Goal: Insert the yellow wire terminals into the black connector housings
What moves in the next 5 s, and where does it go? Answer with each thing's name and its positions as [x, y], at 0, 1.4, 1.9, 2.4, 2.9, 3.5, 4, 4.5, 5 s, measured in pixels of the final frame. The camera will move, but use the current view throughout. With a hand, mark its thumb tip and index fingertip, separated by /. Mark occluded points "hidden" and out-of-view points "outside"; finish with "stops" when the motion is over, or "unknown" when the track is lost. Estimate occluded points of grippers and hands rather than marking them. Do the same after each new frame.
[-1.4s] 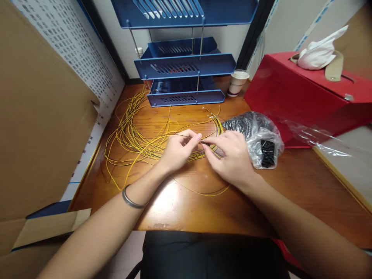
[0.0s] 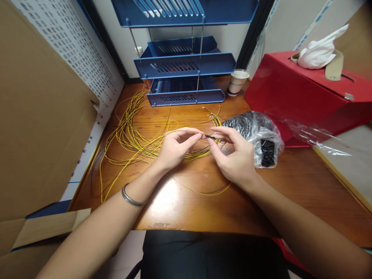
yellow wire with terminals: [142, 149] [141, 153] [141, 161] [142, 164] [143, 168] [147, 165] [152, 162] stops
left hand: [206, 136]/[203, 137] [204, 134]/[200, 135] [207, 138]/[202, 134] [200, 129]/[196, 135] [203, 132]/[200, 138] [202, 131]/[199, 134] [207, 134]/[200, 135] [206, 133]/[199, 132] [203, 135]/[200, 134]
right hand: [210, 141]/[210, 131] [210, 142]/[207, 138] [209, 140]/[207, 137] [209, 139]/[207, 136] [208, 140]/[206, 137] [208, 140]/[207, 135] [211, 138]/[209, 139] stops

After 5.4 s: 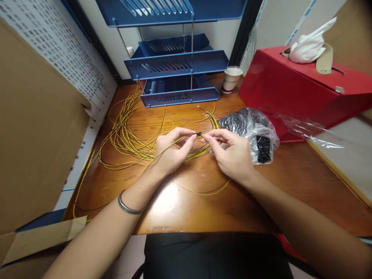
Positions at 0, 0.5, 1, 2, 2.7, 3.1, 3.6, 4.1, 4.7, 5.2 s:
yellow wire with terminals: [150, 164] [151, 167] [152, 165] [151, 164] [151, 167] [151, 170] [151, 170] [151, 165] [170, 135] [140, 165]
black connector housing: [199, 134] [200, 134] [201, 136] [200, 136] [201, 136] [201, 136] [201, 137] [201, 137] [261, 156] [246, 159]
left hand: [196, 137]/[195, 136] [198, 140]/[198, 137] [199, 142]/[200, 140] [199, 138]/[197, 138] [200, 140]/[200, 138] [199, 139]/[199, 138] [199, 141]/[200, 138] [199, 138]/[199, 137] [161, 101]/[164, 115] [125, 106]/[133, 135]
right hand: [207, 137]/[204, 139] [206, 137]/[204, 139] [205, 138]/[203, 139] [204, 138]/[203, 141] [202, 136]/[199, 139] [204, 137]/[201, 138] [204, 139]/[203, 142] [204, 142]/[205, 138] [252, 160]/[253, 164] unknown

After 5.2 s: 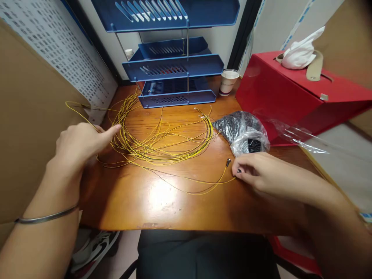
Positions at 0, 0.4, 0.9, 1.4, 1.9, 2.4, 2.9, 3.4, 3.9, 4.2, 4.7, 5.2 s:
yellow wire with terminals: [137, 164] [167, 184] [161, 184] [161, 173] [165, 180] [163, 186] [173, 190] stops
black connector housing: [235, 162] [228, 163] [225, 158] [236, 109] [244, 122] [225, 141] hidden hidden hidden hidden [223, 140] [223, 140]
yellow wire with black connector: [195, 193] [195, 193] [176, 193] [170, 178] [199, 187] [197, 203] stops
yellow wire with terminals: hidden hidden hidden hidden hidden hidden [168, 132] [166, 127] [160, 131] [164, 133] [163, 140] [165, 135]

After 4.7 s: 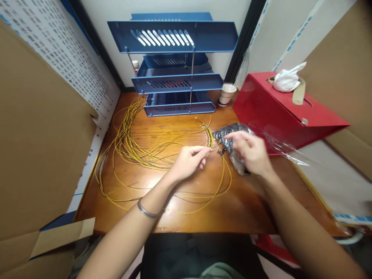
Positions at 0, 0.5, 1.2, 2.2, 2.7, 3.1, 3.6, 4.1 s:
yellow wire with terminals: [170, 151] [171, 147] [191, 166] [191, 170] [192, 169] [192, 168] [214, 145] [197, 154]
black connector housing: hidden hidden hidden [207, 144] [203, 148] [197, 148] [216, 137] [197, 152]
left hand: [211, 149]/[214, 156] [216, 145]/[215, 149] [201, 143]/[201, 147] [197, 144]/[199, 146] [197, 144]/[196, 141] [196, 143]/[198, 146] [205, 159]/[209, 165] [200, 151]/[195, 166]
right hand: [230, 137]/[225, 143] [247, 156]/[242, 155] [250, 145]/[254, 146] [205, 148]/[205, 146] [202, 150]/[204, 147] [194, 165]/[194, 163] [217, 135]/[216, 136] [197, 154]/[194, 155]

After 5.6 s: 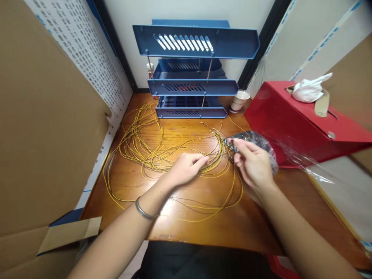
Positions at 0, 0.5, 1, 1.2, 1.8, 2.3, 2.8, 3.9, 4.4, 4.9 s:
yellow wire with terminals: [224, 147] [238, 123] [247, 124] [253, 130] [264, 167] [269, 173] [268, 178] [272, 178] stops
black connector housing: [232, 142] [243, 137] [235, 140] [215, 152] [208, 156] [214, 153] [218, 151] stops
left hand: [209, 158]/[209, 169] [208, 158]/[205, 169] [207, 157]/[206, 168] [208, 158]/[207, 169] [207, 159]/[211, 163] [208, 159]/[211, 162] [207, 157]/[209, 160] [206, 154]/[204, 155] [209, 157]/[209, 151] [204, 152]/[204, 152]
right hand: [232, 141]/[231, 142] [244, 137]/[242, 138] [235, 141]/[233, 141] [217, 151]/[213, 149] [210, 157]/[208, 154] [214, 154]/[212, 155] [218, 152]/[215, 149] [220, 153]/[218, 152] stops

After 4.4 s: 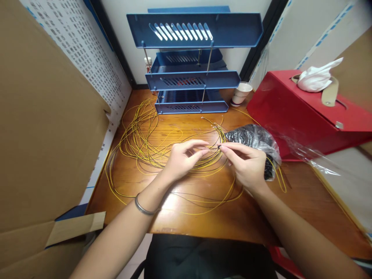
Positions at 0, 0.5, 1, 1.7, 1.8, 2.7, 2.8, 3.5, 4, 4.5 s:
yellow wire with terminals: [276, 170] [276, 171] [276, 170] [273, 174] [273, 175] [271, 178] [271, 178] [274, 179] stops
black connector housing: [219, 147] [220, 146] [222, 145] [210, 152] [210, 153] [211, 153] [211, 153] [212, 150] [214, 148] [218, 147]
left hand: [209, 152]/[210, 146] [205, 146]/[205, 146] [207, 149]/[207, 144] [212, 151]/[211, 152] [212, 151]/[212, 152] [207, 153]/[212, 153] [207, 152]/[212, 152] [212, 157]/[210, 148] stops
right hand: [222, 147]/[219, 146] [222, 147]/[220, 146] [224, 146]/[222, 144] [212, 156]/[209, 152] [211, 155]/[208, 152] [210, 153]/[209, 154] [211, 154]/[209, 154] [214, 152]/[212, 148] [215, 152]/[214, 147] [218, 149]/[217, 147]

